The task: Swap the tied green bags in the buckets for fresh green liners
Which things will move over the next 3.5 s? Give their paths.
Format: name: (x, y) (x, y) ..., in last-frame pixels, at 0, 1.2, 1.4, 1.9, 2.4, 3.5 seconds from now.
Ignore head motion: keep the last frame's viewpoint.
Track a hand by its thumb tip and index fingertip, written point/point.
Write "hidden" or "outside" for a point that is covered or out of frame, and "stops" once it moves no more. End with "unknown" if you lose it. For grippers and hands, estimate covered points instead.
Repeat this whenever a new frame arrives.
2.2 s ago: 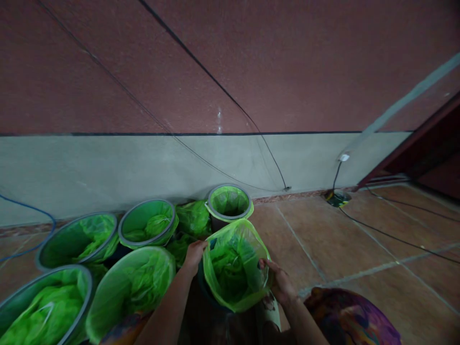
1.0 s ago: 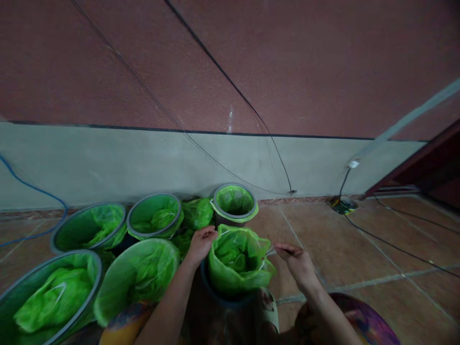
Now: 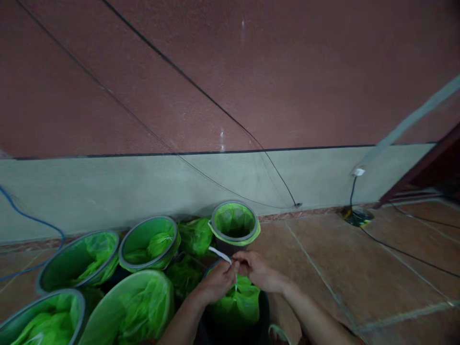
left hand: (241, 263)/(240, 282) (237, 276)/(246, 270) (238, 276)/(246, 263) (224, 270)/(223, 277) (228, 258)/(229, 271) (232, 265)/(231, 270)
right hand: (238, 266)/(231, 264) (240, 278)/(231, 272) (240, 274)/(236, 274) (257, 274)/(256, 277) (246, 263)/(251, 271) unknown

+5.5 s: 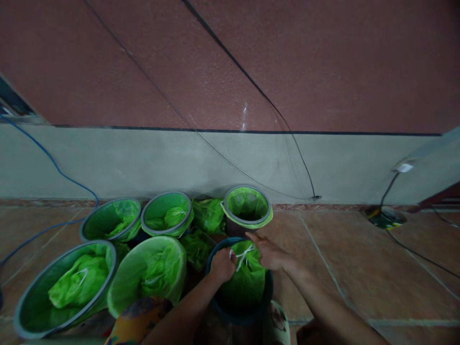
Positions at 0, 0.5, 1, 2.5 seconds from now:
green bag with white drawstring: (243, 274) (242, 278) (241, 276) (236, 265)
left hand: (233, 258)/(235, 261) (250, 286)/(240, 245) (236, 242)/(242, 249) (210, 220)/(204, 209)

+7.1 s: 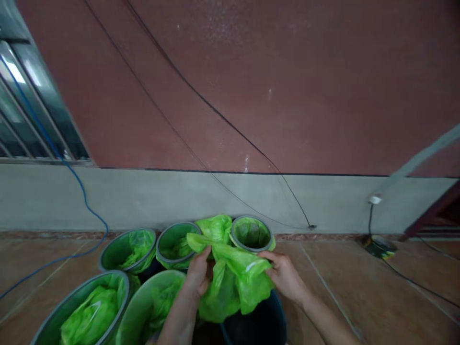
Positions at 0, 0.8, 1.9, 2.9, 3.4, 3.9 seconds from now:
green plastic bin liner: (231, 276) outside outside outside outside (315, 258)
left hand: (213, 249)/(215, 247) outside/(251, 307) (240, 301)/(247, 290) (221, 309)/(230, 302) (200, 309)/(201, 304) (186, 275)/(191, 257)

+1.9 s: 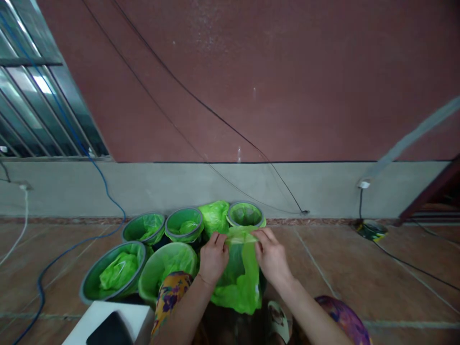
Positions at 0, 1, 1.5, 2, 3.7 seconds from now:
green plastic bin liner: (239, 271) (254, 267) (261, 274) (269, 210) (202, 290)
left hand: (221, 244)/(227, 239) (209, 252)/(216, 247) (196, 255)/(197, 252) (182, 221)/(186, 212) (159, 288)/(162, 276)
right hand: (260, 242)/(250, 235) (300, 243)/(285, 231) (323, 250)/(312, 238) (330, 252)/(315, 235) (240, 257)/(225, 274)

